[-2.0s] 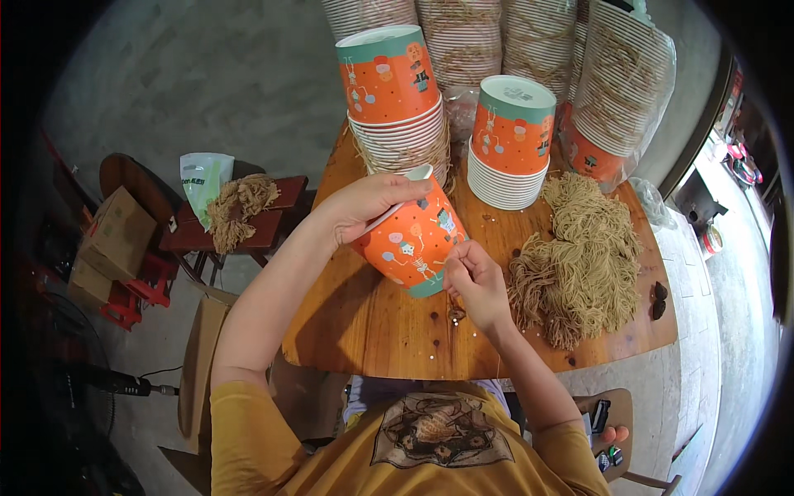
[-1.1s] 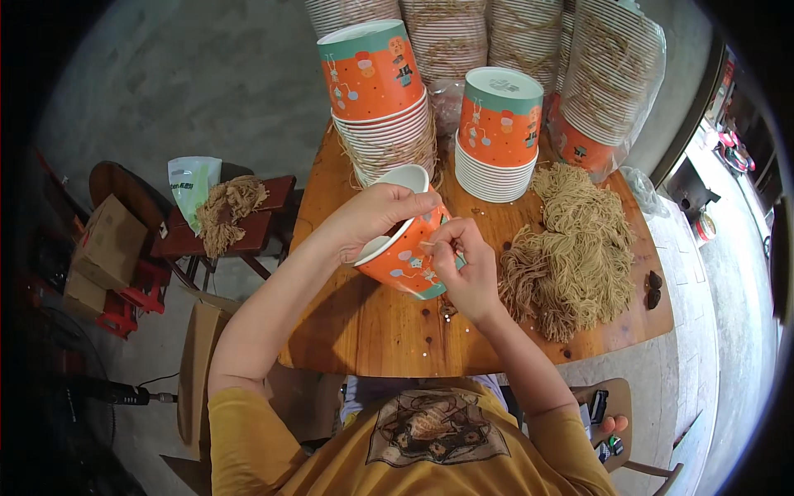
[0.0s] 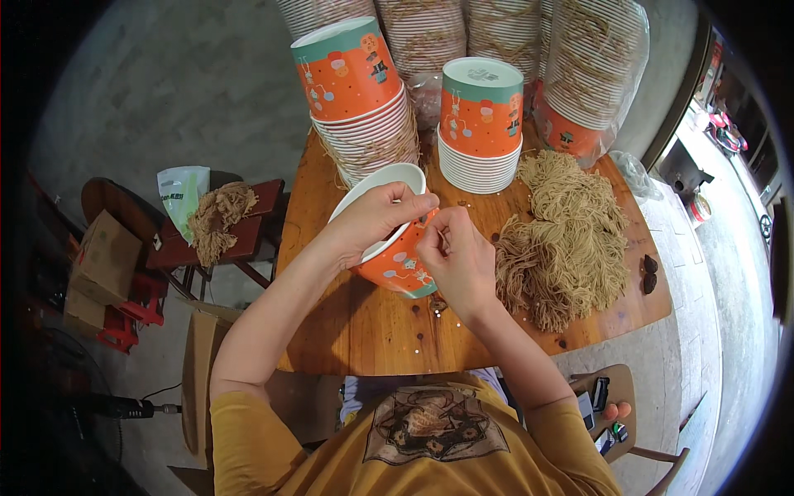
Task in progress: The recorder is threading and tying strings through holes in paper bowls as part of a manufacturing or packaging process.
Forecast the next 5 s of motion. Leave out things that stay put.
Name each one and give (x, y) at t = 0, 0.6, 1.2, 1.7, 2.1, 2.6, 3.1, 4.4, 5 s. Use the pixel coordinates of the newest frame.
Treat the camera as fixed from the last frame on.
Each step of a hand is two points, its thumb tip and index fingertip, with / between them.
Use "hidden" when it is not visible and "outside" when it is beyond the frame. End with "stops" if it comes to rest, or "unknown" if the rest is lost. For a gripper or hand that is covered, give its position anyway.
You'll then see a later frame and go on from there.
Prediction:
orange and teal paper bowl: (392, 238) (389, 237) (391, 233) (376, 228) (381, 223) (384, 223) (384, 223) (377, 227) (377, 235)
single tan twine string: (424, 224) (424, 224) (426, 233) (427, 240) (442, 244) (447, 282) (440, 296) (415, 234) (425, 253)
left hand: (431, 198)/(417, 213) (432, 200)/(418, 217) (420, 206)/(424, 220) (420, 236)/(419, 243) (427, 234)/(426, 228) (444, 279)/(434, 302) (433, 304)/(425, 296) (400, 250)/(407, 223) (416, 245)/(421, 245)
right hand: (425, 234)/(440, 227) (426, 232)/(441, 227) (427, 235)/(442, 229) (431, 243)/(437, 240) (451, 246)/(451, 246) (448, 287)/(453, 280) (444, 295)/(448, 298) (421, 240)/(427, 238) (429, 242)/(432, 244)

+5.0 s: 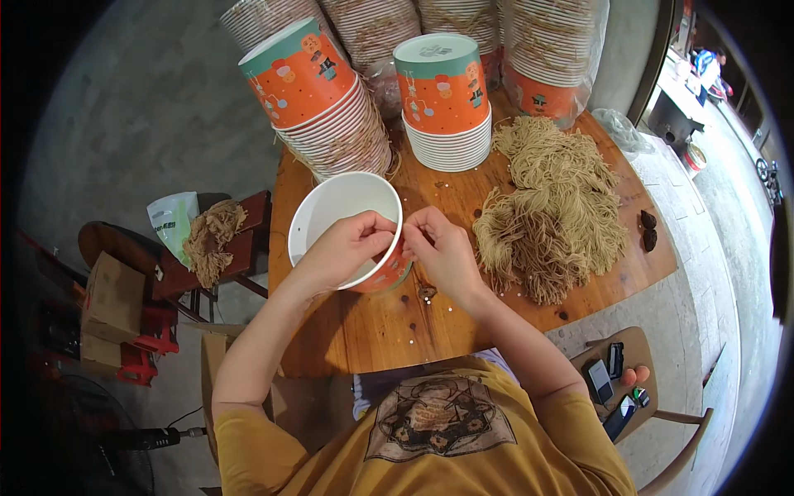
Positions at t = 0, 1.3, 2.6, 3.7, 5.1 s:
orange and teal paper bowl: (350, 232) (348, 234) (343, 239) (339, 267) (339, 267)
single tan twine string: (404, 242) (420, 244) (413, 236) (404, 221) (404, 239)
left hand: (392, 236)/(398, 234) (392, 227)/(391, 228) (401, 221)/(397, 232) (377, 217)/(373, 225) (407, 233)/(420, 237)

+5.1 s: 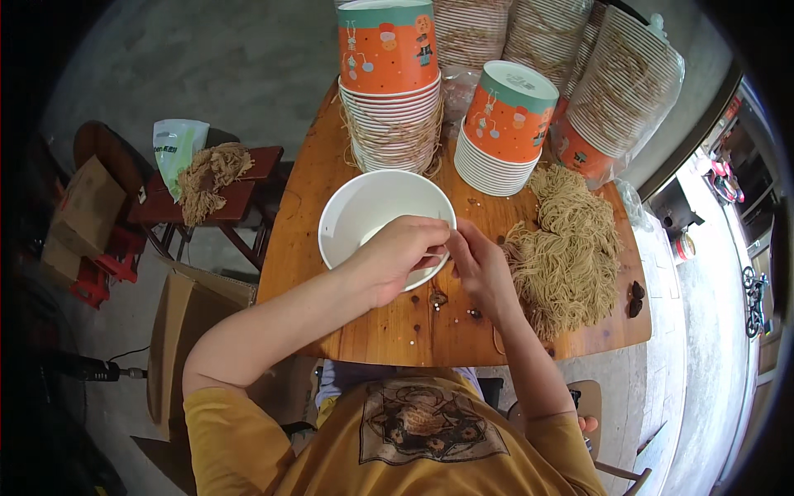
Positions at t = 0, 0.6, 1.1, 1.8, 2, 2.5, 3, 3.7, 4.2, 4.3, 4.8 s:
single tan twine string: (440, 242) (437, 240) (433, 240) (442, 246) (442, 249) (454, 238) (454, 245) (449, 259) (447, 260) stops
left hand: (450, 238)/(458, 245) (433, 236)/(426, 229) (427, 234)/(424, 214) (428, 250)/(430, 198) (435, 257)/(442, 228) (443, 243)/(442, 248) (454, 256)/(455, 261) (447, 249)/(446, 257) (446, 246)/(449, 249) (447, 245)/(449, 249) (437, 256)/(445, 254)
right hand: (449, 235)/(446, 225) (420, 263)/(427, 236) (419, 266)/(427, 240) (455, 247)/(462, 240) (462, 247)/(469, 244) (471, 255)/(468, 250) (452, 220)/(445, 215) (446, 273)/(460, 266) (444, 280)/(450, 269) (441, 283)/(445, 274) (450, 280)/(449, 266)

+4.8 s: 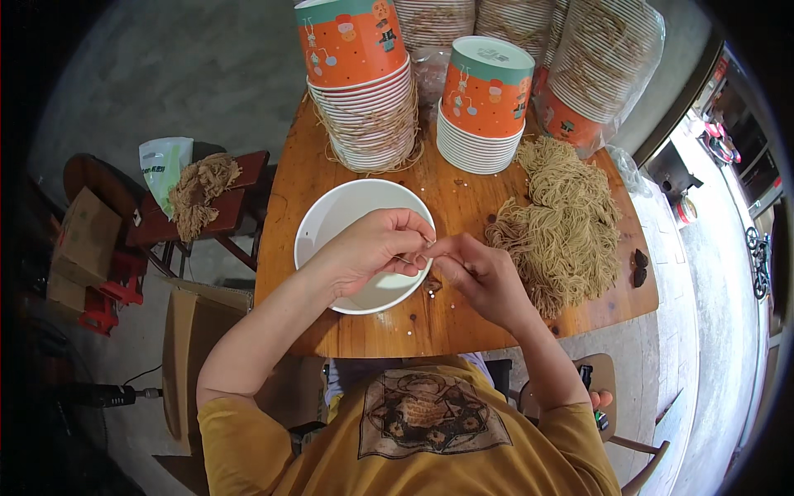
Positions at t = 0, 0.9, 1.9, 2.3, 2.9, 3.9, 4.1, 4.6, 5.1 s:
right hand: (438, 267)/(436, 252) (442, 239)/(446, 236) (439, 244)/(445, 243) (438, 246)/(442, 244) (436, 244)/(441, 242) (438, 243)/(443, 235) stops

